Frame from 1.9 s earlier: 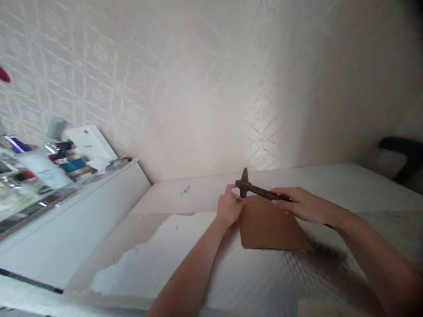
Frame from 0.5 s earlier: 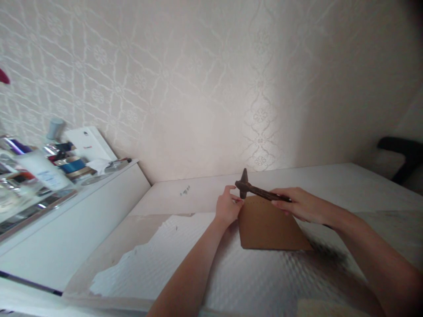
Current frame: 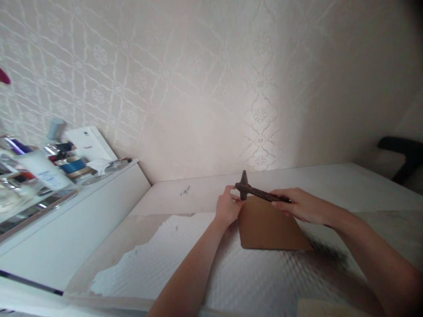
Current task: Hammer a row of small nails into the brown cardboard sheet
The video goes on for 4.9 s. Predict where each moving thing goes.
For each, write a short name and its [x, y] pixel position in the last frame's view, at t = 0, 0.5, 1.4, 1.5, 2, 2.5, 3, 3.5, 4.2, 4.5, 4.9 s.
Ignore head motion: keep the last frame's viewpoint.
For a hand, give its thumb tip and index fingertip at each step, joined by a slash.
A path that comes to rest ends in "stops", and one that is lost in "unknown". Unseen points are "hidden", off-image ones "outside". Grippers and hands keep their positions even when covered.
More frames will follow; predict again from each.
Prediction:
hammer with long dark handle: [272, 197] [272, 196] [272, 196] [274, 193] [289, 187] [292, 189] [289, 194] [295, 200] stops
small silver nail: hidden hidden hidden hidden hidden hidden hidden hidden [181, 194] [184, 194] [246, 196]
left hand: [241, 202]/[238, 189] [241, 203]/[238, 190] [241, 203]/[238, 190] [240, 203]/[235, 189] [227, 199]/[230, 193] [227, 199]/[230, 195] [228, 198]/[230, 196] [181, 192]/[180, 190] [179, 196]/[180, 195] [183, 195]/[184, 193] [243, 195]/[247, 195]
right hand: [272, 205]/[268, 208] [271, 204]/[268, 206] [271, 203]/[267, 205] [273, 200]/[268, 201] [288, 191]/[287, 185] [291, 193]/[293, 190] [290, 198]/[291, 197] [250, 208]/[245, 206] [251, 208]/[246, 205] [253, 205]/[247, 204] [255, 203]/[249, 202]

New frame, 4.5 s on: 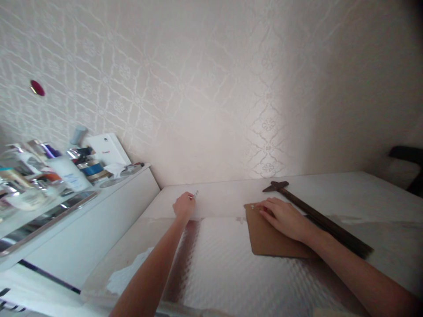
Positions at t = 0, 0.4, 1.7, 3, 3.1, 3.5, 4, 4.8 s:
hammer with long dark handle: [305, 207] [305, 207] [305, 207] [302, 193] [305, 189] [294, 194] [289, 200] [289, 201]
small silver nail: [193, 198] [255, 202] [257, 205] stops
left hand: [191, 200]/[193, 198] [253, 201]/[256, 202] [253, 208]/[255, 209] [253, 210]/[256, 205] [254, 210]/[255, 202] stops
right hand: [262, 211]/[256, 210] [265, 209]/[258, 208] [266, 212]/[263, 212] [302, 194]/[297, 185] [300, 191]/[300, 185] [292, 201]/[282, 198] [289, 209]/[276, 201] [288, 207]/[276, 203]

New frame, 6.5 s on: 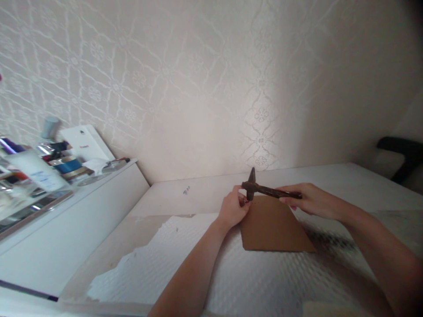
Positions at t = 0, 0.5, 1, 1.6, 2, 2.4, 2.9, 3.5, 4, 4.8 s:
hammer with long dark handle: [282, 194] [282, 193] [281, 194] [284, 192] [281, 195] [281, 194] [281, 194] [281, 194] [281, 194] [299, 189]
left hand: [247, 205]/[246, 191] [244, 206]/[245, 192] [244, 206]/[246, 190] [244, 207]/[245, 190] [244, 207]/[245, 191] [244, 206]/[246, 190] [243, 206]/[245, 190] [244, 206]/[244, 190] [243, 206]/[244, 190] [240, 200]/[240, 187]
right hand: [279, 201]/[270, 199] [278, 201]/[269, 198] [279, 201]/[274, 204] [278, 200]/[274, 203] [277, 201]/[272, 205] [277, 201]/[272, 204] [277, 201]/[273, 205] [278, 201]/[268, 197] [279, 201]/[266, 195] [293, 191]/[292, 186]

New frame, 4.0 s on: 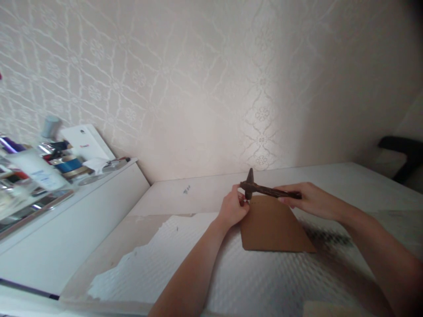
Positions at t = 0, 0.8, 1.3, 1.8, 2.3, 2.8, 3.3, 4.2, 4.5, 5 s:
hammer with long dark handle: [282, 194] [299, 188] [295, 192] [294, 192] [295, 192] [293, 191] [305, 198] stops
small silver nail: hidden hidden hidden [183, 191] [183, 191] [215, 180] [255, 195] [250, 200] stops
left hand: [244, 206]/[244, 189] [240, 200]/[240, 186] [233, 195]/[236, 191] [181, 191]/[183, 188] [181, 193]/[183, 193] [216, 180]/[216, 178] [255, 199]/[253, 189] [244, 199]/[248, 192] stops
right hand: [279, 200]/[266, 194] [293, 191]/[292, 186] [292, 194]/[291, 192] [290, 193]/[290, 187] [290, 195]/[289, 190] [287, 189]/[287, 182] [257, 195]/[251, 199] [256, 200]/[251, 203] stops

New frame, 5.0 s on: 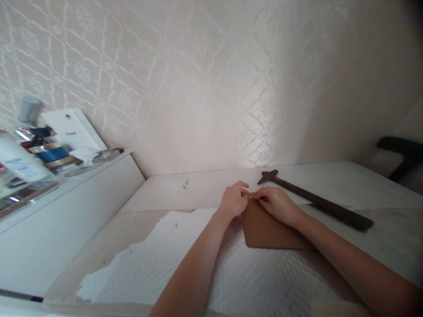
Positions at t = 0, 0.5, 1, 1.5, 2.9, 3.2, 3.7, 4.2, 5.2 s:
hammer with long dark handle: [306, 195] [306, 195] [302, 186] [290, 189] stops
left hand: [245, 196]/[250, 189] [248, 202]/[252, 190] [249, 203]/[252, 187] stops
right hand: [260, 198]/[253, 202] [271, 187]/[262, 182] [296, 186]/[291, 178] [286, 195]/[273, 186] stops

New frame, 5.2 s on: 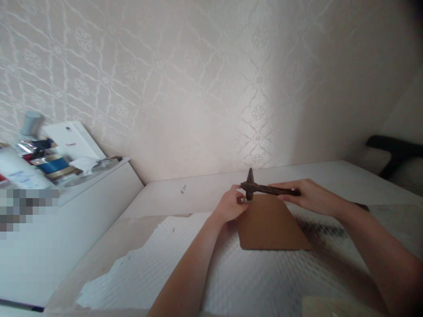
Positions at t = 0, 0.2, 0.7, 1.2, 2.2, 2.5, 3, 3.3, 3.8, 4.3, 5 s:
hammer with long dark handle: [282, 191] [282, 191] [282, 191] [283, 190] [282, 192] [283, 190] [283, 187] [295, 182] [300, 183] [297, 189] [298, 192]
left hand: [246, 207]/[245, 192] [246, 207]/[245, 191] [246, 207]/[244, 191] [246, 207]/[244, 191] [246, 207]/[245, 191] [246, 207]/[245, 192] [246, 207]/[243, 190] [246, 207]/[243, 190] [245, 208]/[243, 190] [244, 208]/[246, 194] [183, 190]/[182, 190]
right hand: [279, 198]/[265, 189] [279, 197]/[266, 188] [278, 197]/[265, 188] [279, 196]/[266, 188] [279, 197]/[265, 188] [279, 197]/[265, 188] [280, 192]/[270, 182] [290, 185]/[286, 178] [294, 184]/[294, 182] [293, 190]/[292, 186] [253, 207]/[249, 192]

